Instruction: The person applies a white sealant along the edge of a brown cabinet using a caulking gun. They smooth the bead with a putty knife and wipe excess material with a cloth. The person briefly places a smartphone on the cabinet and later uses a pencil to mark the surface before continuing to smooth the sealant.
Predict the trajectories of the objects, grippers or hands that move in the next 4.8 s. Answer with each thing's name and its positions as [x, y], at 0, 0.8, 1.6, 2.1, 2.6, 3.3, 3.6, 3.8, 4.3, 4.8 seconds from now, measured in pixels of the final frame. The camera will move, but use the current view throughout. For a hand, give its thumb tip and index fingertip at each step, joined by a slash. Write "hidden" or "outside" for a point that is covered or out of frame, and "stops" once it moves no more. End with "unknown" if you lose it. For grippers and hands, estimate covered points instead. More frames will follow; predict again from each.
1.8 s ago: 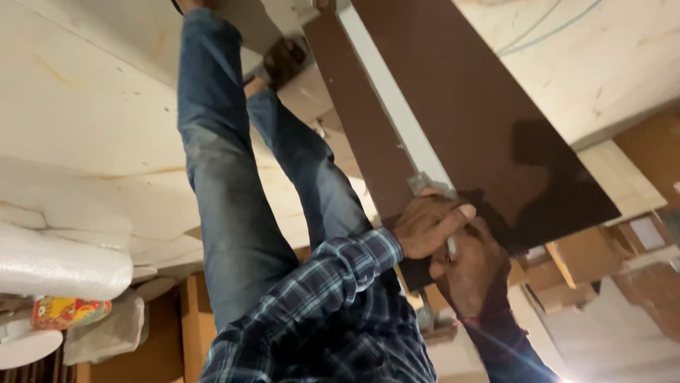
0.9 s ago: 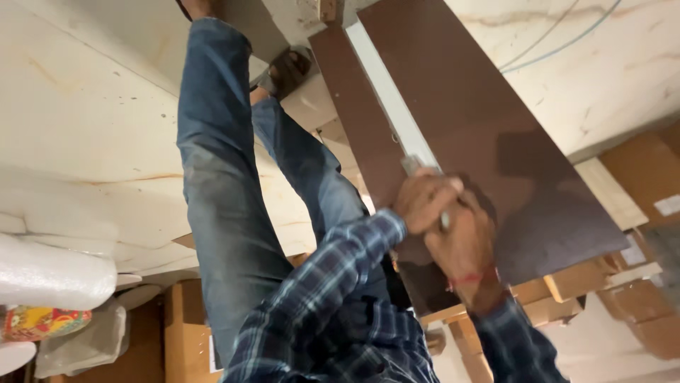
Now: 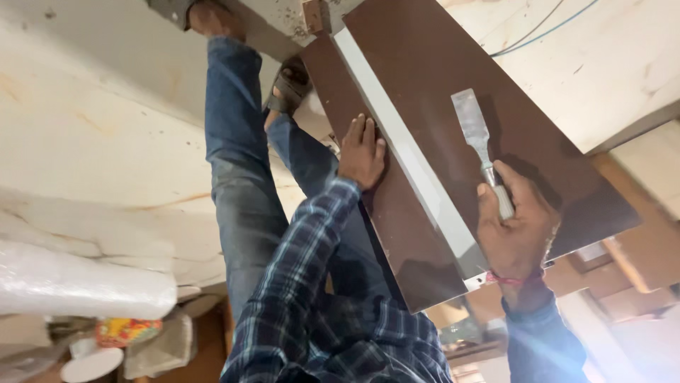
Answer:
wide metal chisel with pale handle: [483, 154] [506, 158] [515, 167] [451, 241] [452, 229] [445, 213] [434, 200] [440, 208] [424, 176] [420, 169]
left hand: [380, 139]/[368, 113] [398, 218]/[391, 183] [392, 187]/[386, 156] [471, 224]/[463, 249] [475, 223]/[469, 236] [466, 217]/[462, 221] [457, 204]/[454, 215] [454, 195]/[454, 205] [446, 178]/[443, 187] [435, 156]/[430, 173]
right hand: [485, 188]/[499, 165] [500, 198]/[521, 188] [512, 202]/[527, 192] [460, 274]/[461, 257] [451, 264]/[458, 259] [443, 244]/[445, 234] [438, 231]/[437, 221] [434, 230]/[434, 218] [425, 201]/[427, 197] [417, 179]/[416, 171]

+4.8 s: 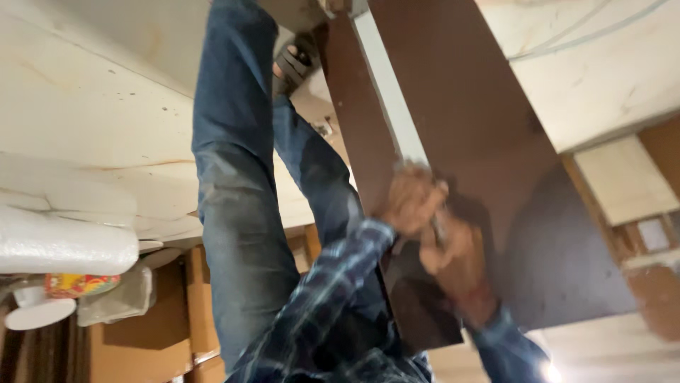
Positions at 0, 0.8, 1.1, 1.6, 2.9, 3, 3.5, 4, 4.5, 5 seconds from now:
wide metal chisel with pale handle: [425, 200] [421, 188] [409, 161] [399, 144] [416, 155] [429, 153] [449, 152] [441, 168] [444, 244] [401, 118]
left hand: [442, 185]/[432, 198] [442, 184]/[442, 199] [430, 157]/[429, 173] [419, 132]/[417, 144] [389, 122]/[396, 124] [372, 106]/[369, 94] [395, 136]/[379, 101] [391, 149]/[392, 143] [345, 120]/[354, 113] [285, 93]/[297, 86]
right hand: [424, 219]/[424, 208] [423, 219]/[424, 202] [415, 191]/[417, 182] [403, 164]/[405, 157] [420, 176]/[422, 155] [433, 176]/[436, 156] [450, 175]/[456, 153] [443, 197]/[446, 171] [445, 272]/[448, 249] [399, 150]/[404, 134]

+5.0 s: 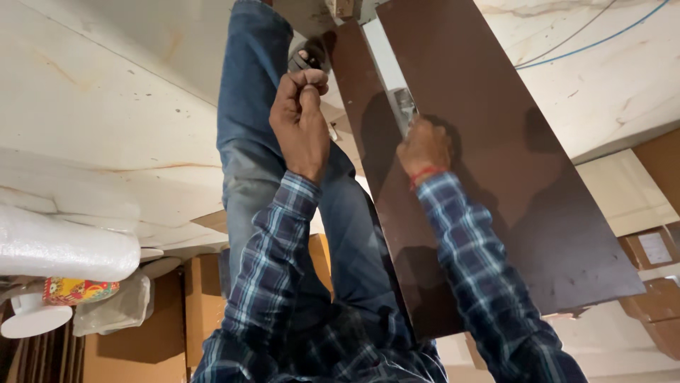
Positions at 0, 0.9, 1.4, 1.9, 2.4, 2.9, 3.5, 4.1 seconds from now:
wide metal chisel with pale handle: [410, 117] [444, 211] [419, 161] [414, 143] [396, 98] [412, 135] [381, 51] [379, 52]
left hand: [308, 86]/[319, 80] [314, 62]/[329, 54] [316, 63]/[330, 53] [315, 59]/[330, 51] [318, 66]/[331, 56] [321, 60]/[335, 49] [319, 68]/[334, 57] [319, 66]/[333, 55]
right hand: [408, 147]/[413, 132] [447, 235]/[447, 220] [417, 180]/[420, 174] [408, 157]/[414, 153] [397, 110]/[398, 104] [404, 154]/[412, 143] [370, 66]/[378, 65] [364, 58]/[374, 57]

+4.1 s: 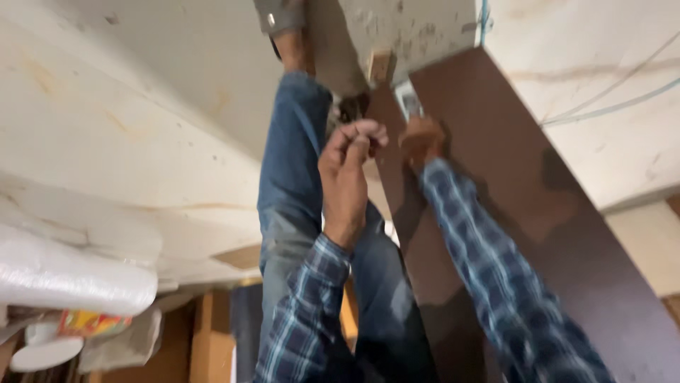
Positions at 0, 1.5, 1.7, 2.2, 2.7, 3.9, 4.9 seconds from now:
wide metal chisel with pale handle: [414, 115] [420, 111] [414, 98] [423, 141] [412, 104] [402, 102] [487, 330]
left hand: [362, 137]/[376, 127] [364, 134]/[379, 123] [362, 136]/[377, 126] [364, 130]/[378, 119] [362, 135]/[377, 125] [354, 132]/[370, 125] [360, 120]/[370, 116]
right hand: [399, 120]/[408, 119] [404, 130]/[414, 107] [402, 114]/[410, 99] [424, 150]/[427, 147] [404, 119]/[407, 111] [392, 117]/[394, 113] [499, 374]/[473, 325]

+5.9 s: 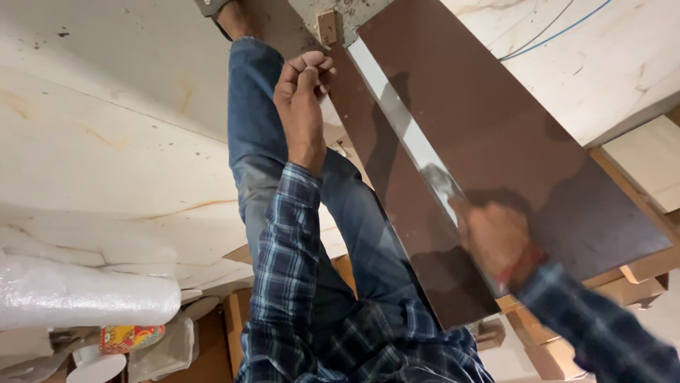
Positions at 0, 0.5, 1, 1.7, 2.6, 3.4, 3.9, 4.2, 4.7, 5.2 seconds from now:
wide metal chisel with pale handle: [448, 196] [401, 108] [447, 190] [617, 163] [523, 323] [468, 239] [478, 250] [420, 159] [521, 299] [430, 162]
left hand: [310, 67]/[321, 60] [309, 70]/[320, 59] [311, 67]/[322, 59] [427, 167]/[419, 146] [434, 292]/[403, 236] [462, 325]/[398, 246] [464, 326]/[404, 245] [463, 323]/[403, 244] [468, 325]/[404, 245] [470, 326]/[406, 243]
right hand: [462, 221]/[452, 204] [406, 136]/[408, 129] [452, 217]/[450, 202] [597, 201]/[619, 187] [534, 360]/[532, 336] [469, 289]/[474, 276] [481, 279]/[481, 268] [420, 181]/[424, 177] [526, 331]/[525, 304] [438, 185]/[438, 175]

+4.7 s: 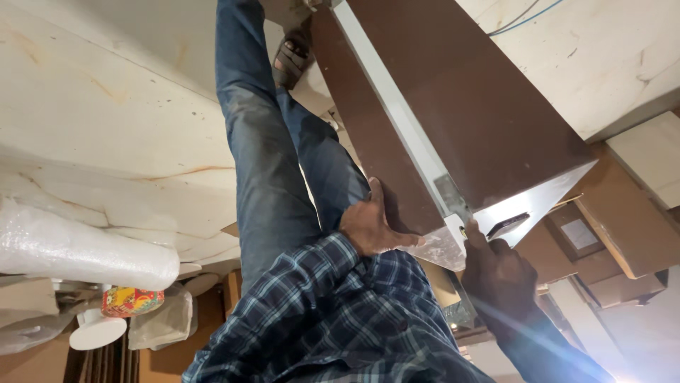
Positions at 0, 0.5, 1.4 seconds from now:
wide metal chisel with pale handle: [462, 213] [396, 104] [539, 106]
left hand: [418, 241]/[367, 176] [419, 242]/[370, 175] [419, 177]/[399, 134]
right hand: [465, 241]/[465, 217] [402, 125]/[403, 117] [530, 140]/[549, 123]

